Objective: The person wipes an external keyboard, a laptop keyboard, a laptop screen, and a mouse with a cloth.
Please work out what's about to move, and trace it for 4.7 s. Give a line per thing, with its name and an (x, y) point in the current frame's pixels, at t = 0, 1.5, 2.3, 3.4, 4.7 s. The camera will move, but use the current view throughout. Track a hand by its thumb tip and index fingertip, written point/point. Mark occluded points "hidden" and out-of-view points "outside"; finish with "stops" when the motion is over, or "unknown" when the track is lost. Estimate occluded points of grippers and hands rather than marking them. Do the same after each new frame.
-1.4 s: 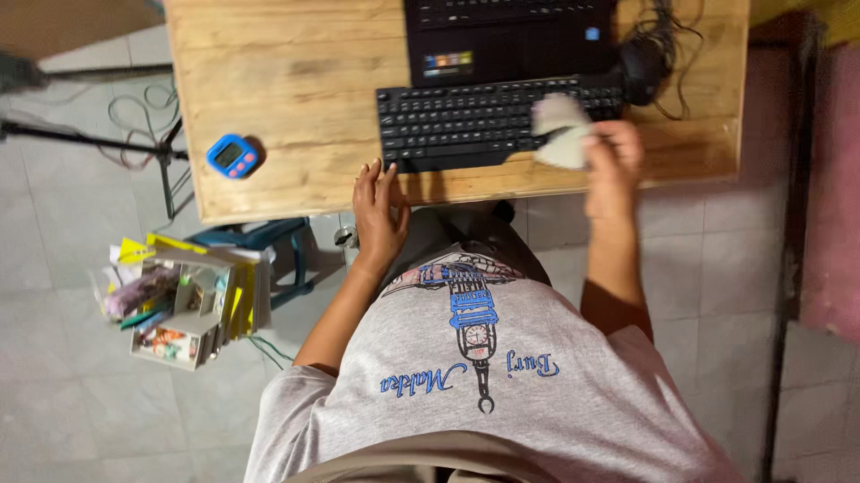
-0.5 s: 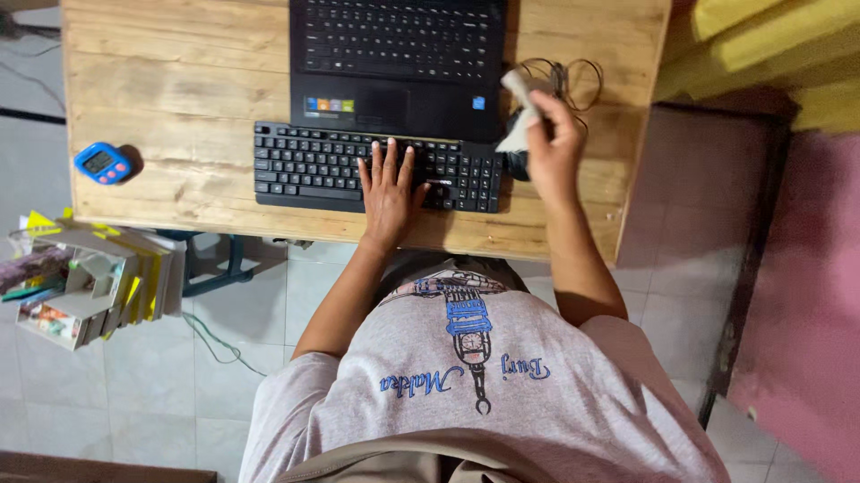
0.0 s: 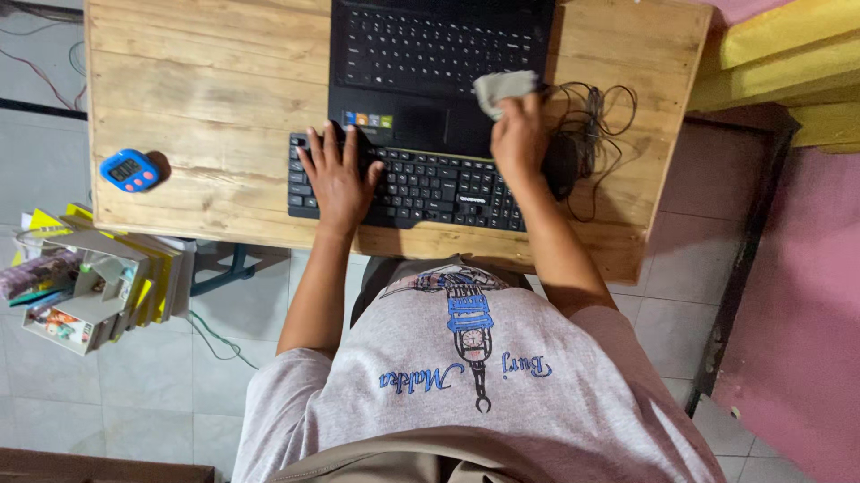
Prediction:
small grey cleaning cloth: (504, 90) (459, 149) (338, 127) (313, 133) (249, 168)
left hand: (380, 161)/(350, 127) (345, 189)/(297, 157) (264, 225)/(242, 214) (205, 231)/(224, 181) (216, 236)/(208, 227)
right hand: (508, 118)/(501, 107) (455, 182)/(448, 171) (346, 150)/(336, 147) (328, 154)/(319, 150) (280, 165)/(265, 166)

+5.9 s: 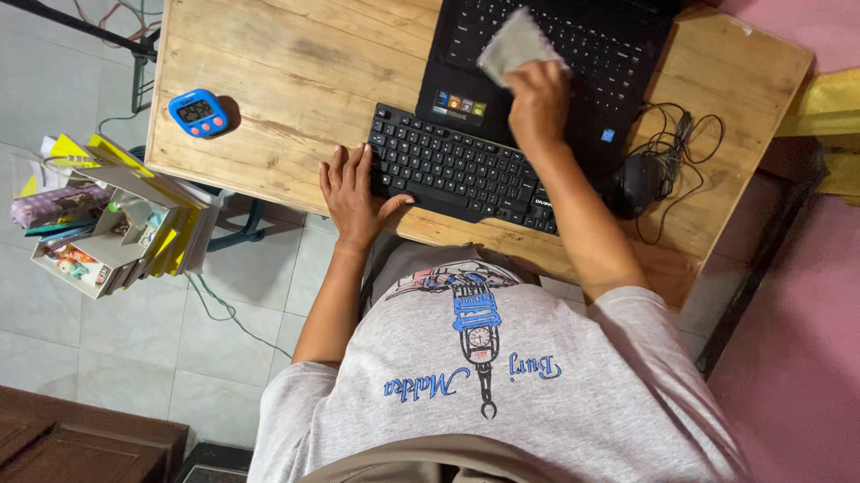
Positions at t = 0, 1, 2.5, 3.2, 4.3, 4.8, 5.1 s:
small grey cleaning cloth: (517, 47) (467, 1) (394, 125) (379, 174) (472, 193) (415, 166) (460, 189)
left hand: (415, 198)/(365, 147) (415, 198)/(368, 150) (418, 198)/(360, 148) (401, 196)/(356, 153) (388, 165)/(350, 131) (404, 175)/(356, 132) (402, 182)/(353, 136)
right hand: (520, 84)/(506, 79) (469, 27)/(449, 15) (405, 142)/(393, 137) (384, 203)/(387, 199) (475, 209)/(467, 201) (427, 178)/(415, 169) (469, 209)/(456, 197)

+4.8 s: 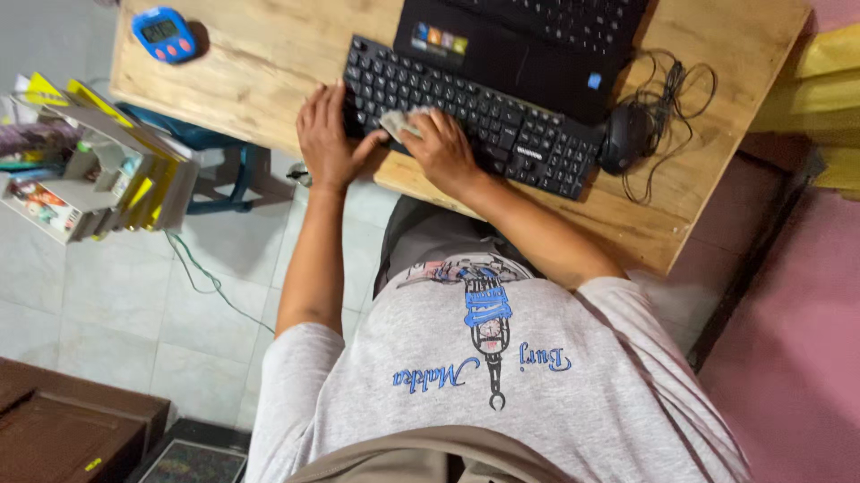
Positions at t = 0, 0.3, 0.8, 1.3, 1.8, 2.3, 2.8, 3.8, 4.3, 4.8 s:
small grey cleaning cloth: (402, 122) (449, 149) (376, 41) (371, 54) (499, 111) (438, 138) (520, 130) (575, 140) (553, 145) (546, 171)
right hand: (415, 136)/(402, 125) (457, 171)/(444, 158) (385, 65)/(375, 51) (386, 79)/(374, 71) (501, 134)/(494, 122) (449, 163)/(440, 151) (520, 153)/(516, 143) (569, 157)/(567, 145) (557, 165)/(555, 155) (549, 185)/(545, 178)

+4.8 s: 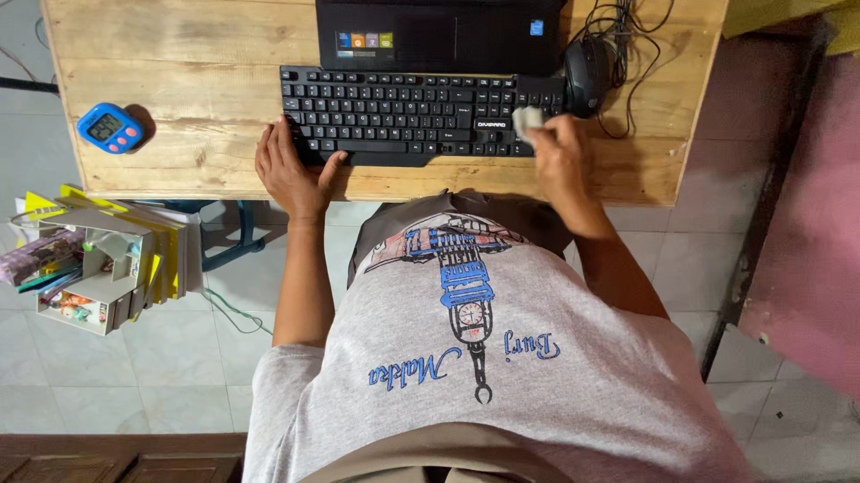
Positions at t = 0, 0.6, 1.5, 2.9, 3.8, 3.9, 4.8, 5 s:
small grey cleaning cloth: (528, 122) (528, 124) (541, 113) (599, 50) (583, 90) (584, 112) (547, 79) (518, 85)
right hand: (536, 136)/(529, 130) (533, 144)/(531, 137) (546, 131)/(540, 118) (594, 70)/(597, 58) (572, 116)/(579, 90) (575, 140)/(580, 111) (537, 104)/(541, 88) (516, 108)/(513, 92)

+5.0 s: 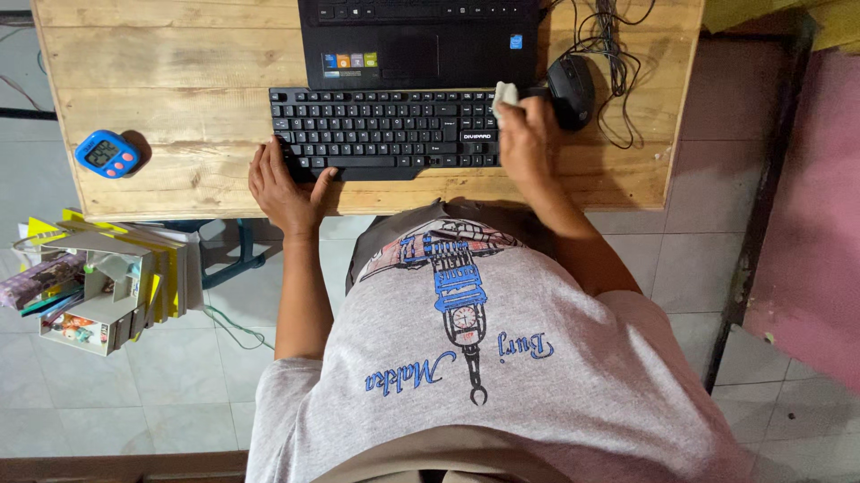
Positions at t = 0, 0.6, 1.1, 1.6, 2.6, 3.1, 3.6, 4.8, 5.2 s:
small grey cleaning cloth: (505, 98) (473, 121) (478, 67) (483, 19) outside outside outside outside outside
right hand: (504, 120)/(501, 104) (475, 139)/(470, 130) (484, 91)/(474, 80) (489, 49)/(479, 34) outside outside outside outside outside

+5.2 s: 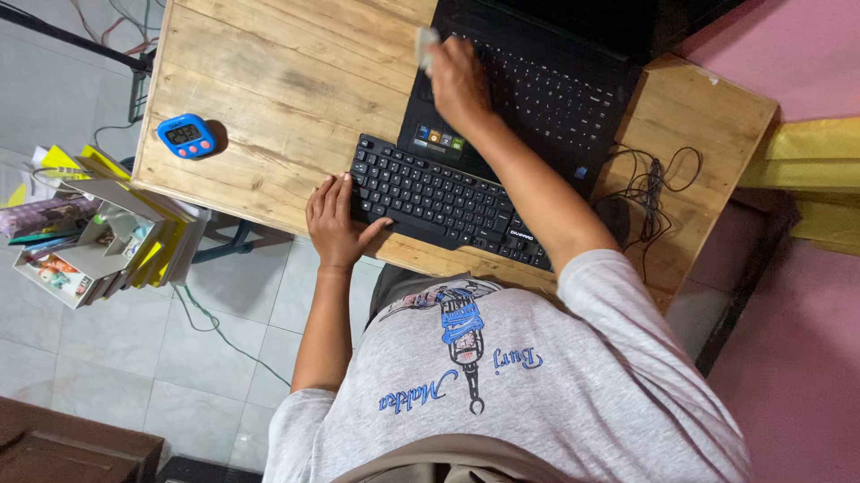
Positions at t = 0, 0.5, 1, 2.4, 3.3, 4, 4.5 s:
small grey cleaning cloth: (426, 47) (426, 92) (479, 138) (613, 109) (563, 74) (480, 38) (452, 17)
left hand: (391, 218)/(347, 178) (395, 221)/(351, 179) (395, 219)/(351, 179) (395, 227)/(349, 185) (397, 223)/(352, 181) (412, 201)/(369, 154) (476, 100)/(441, 47)
right hand: (436, 69)/(428, 53) (433, 109)/(427, 103) (486, 159)/(480, 155) (611, 124)/(613, 114) (577, 79)/(578, 69) (490, 38)/(486, 36) (457, 23)/(452, 15)

